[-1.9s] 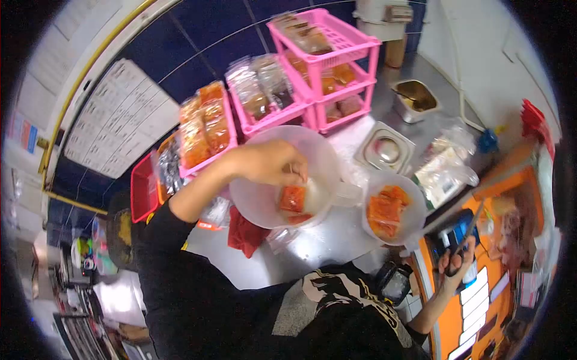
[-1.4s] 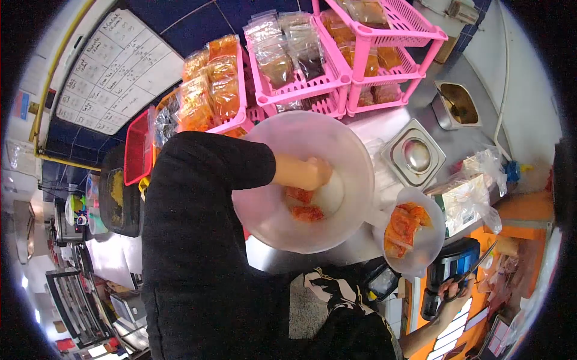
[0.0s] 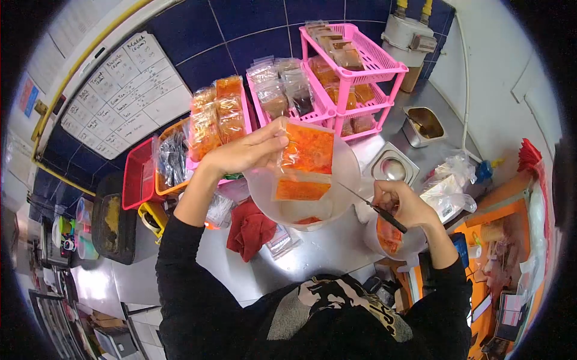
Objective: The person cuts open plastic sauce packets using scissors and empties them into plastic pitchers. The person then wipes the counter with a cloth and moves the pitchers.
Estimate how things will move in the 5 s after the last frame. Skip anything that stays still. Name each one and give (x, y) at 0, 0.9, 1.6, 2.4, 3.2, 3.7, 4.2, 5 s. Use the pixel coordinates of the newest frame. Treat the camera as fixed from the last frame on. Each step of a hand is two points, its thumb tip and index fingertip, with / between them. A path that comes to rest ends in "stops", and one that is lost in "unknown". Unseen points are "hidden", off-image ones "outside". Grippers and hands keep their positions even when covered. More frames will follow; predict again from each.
black-handled scissors: (374, 207) (360, 193) (357, 198) (354, 197) (355, 199) (354, 199) (352, 201) (403, 241)
orange sauce packets: (305, 162) (326, 165) (324, 167) (328, 168) (336, 173) (336, 173) (341, 177) (402, 240)
left hand: (288, 133)/(300, 123) (325, 179)/(330, 149) (320, 182)/(333, 150) (326, 184)/(343, 151) (334, 194)/(349, 161) (333, 190)/(347, 159) (336, 197)/(352, 164) (413, 267)/(437, 245)
right hand: (378, 225)/(380, 204) (386, 214)/(372, 199) (366, 226)/(371, 201) (363, 224)/(370, 200) (360, 225)/(365, 200) (367, 224)/(358, 197) (363, 220)/(348, 196) (412, 243)/(400, 220)

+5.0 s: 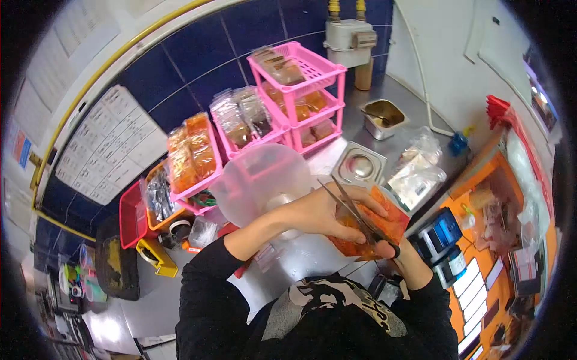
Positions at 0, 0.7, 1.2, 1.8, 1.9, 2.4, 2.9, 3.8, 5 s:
black-handled scissors: (362, 223) (435, 239) (431, 239) (442, 213) (442, 211) (446, 217) (441, 213) (297, 220) (302, 211)
orange sauce packets: (282, 227) (282, 227) (282, 227) (286, 232) (286, 232) (282, 232) (275, 209) (259, 172) (259, 187)
left hand: (362, 240)/(383, 214) (378, 247)/(382, 223) (268, 210)/(271, 203) (290, 225)/(295, 223) (292, 225)/(296, 222) (291, 227)/(295, 224) (280, 201)/(280, 197) (244, 160)/(244, 164) (262, 185)/(265, 166)
right hand: (371, 222)/(356, 205) (444, 252)/(430, 242) (426, 233)/(435, 233) (434, 211)/(440, 207) (434, 210)/(440, 207) (436, 217)/(442, 215) (434, 216)/(439, 211) (307, 248)/(311, 229) (314, 228)/(313, 215)

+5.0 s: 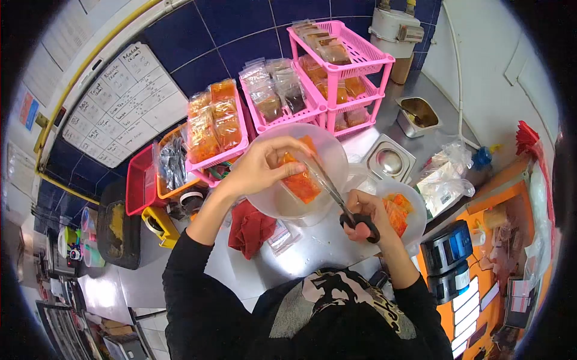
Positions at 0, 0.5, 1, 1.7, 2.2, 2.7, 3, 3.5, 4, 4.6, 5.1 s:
black-handled scissors: (343, 206) (343, 204) (344, 203) (337, 195) (333, 189) (374, 213) (427, 257) (451, 273) (437, 272) (491, 232) hidden
orange sauce packets: (300, 173) (303, 172) (311, 171) (311, 172) (314, 175) (354, 200) (404, 234) (429, 268) (421, 252) (396, 218) (392, 218)
left hand: (304, 171)/(310, 149) (307, 176)/(317, 154) (316, 179)/(328, 160) (312, 178)/(327, 158) (316, 179)/(328, 159) (365, 217)/(383, 186) (421, 254)/(440, 223) (450, 281)/(468, 262) (442, 266)/(456, 251) (404, 238)/(414, 224) (308, 229)/(304, 222)
right hand: (357, 228)/(351, 210) (359, 228)/(353, 210) (352, 229)/(350, 207) (338, 218)/(351, 185) (333, 212)/(351, 181) (385, 249)/(388, 198) (430, 283)/(433, 227) (451, 293)/(459, 260) (436, 286)/(453, 260) (492, 230)/(490, 230) (501, 212)/(496, 211)

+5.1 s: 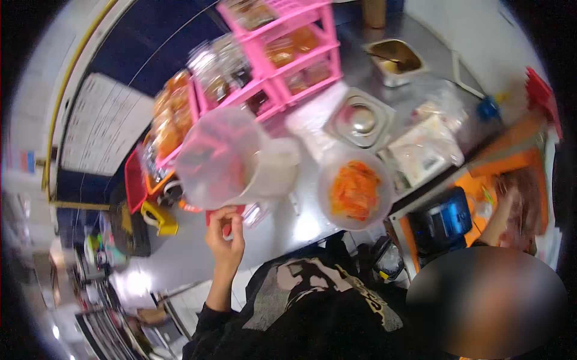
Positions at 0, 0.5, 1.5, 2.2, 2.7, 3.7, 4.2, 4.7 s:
large translucent pitcher: (234, 162) (234, 162) (234, 162) (234, 162) (224, 164) (138, 268) (134, 269) (148, 221)
red cloth: (224, 217) (226, 207) (288, 217) (308, 226) (314, 206) (265, 192) (230, 256) (258, 245)
pack of clear zip bags: (255, 214) (255, 214) (239, 196) (225, 183) stops
left hand: (236, 215)/(231, 209) (218, 200)/(213, 195) (252, 208)/(240, 192) (276, 231)/(266, 202) (280, 181)/(276, 149) (126, 329)/(133, 321) (122, 320)/(139, 325) (122, 286)/(139, 293)
right hand: (513, 177)/(507, 175) (334, 239)/(341, 233) (283, 200)/(299, 184) (290, 237)/(288, 217) (299, 193)/(312, 176) (251, 196)/(238, 187) (222, 267)/(207, 262) (378, 216)/(374, 219)

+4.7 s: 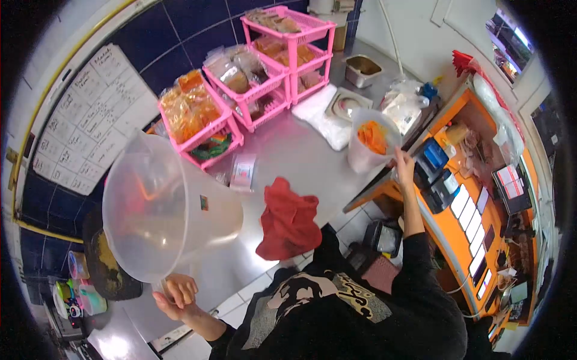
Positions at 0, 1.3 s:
large translucent pitcher: (170, 209) (258, 141)
small translucent pitcher: (372, 140) (321, 38)
orange sauce packets: (372, 137) (322, 30)
left hand: (150, 292)/(179, 303) (307, 134)/(321, 160)
right hand: (397, 146)/(392, 155) (338, 26)/(338, 34)

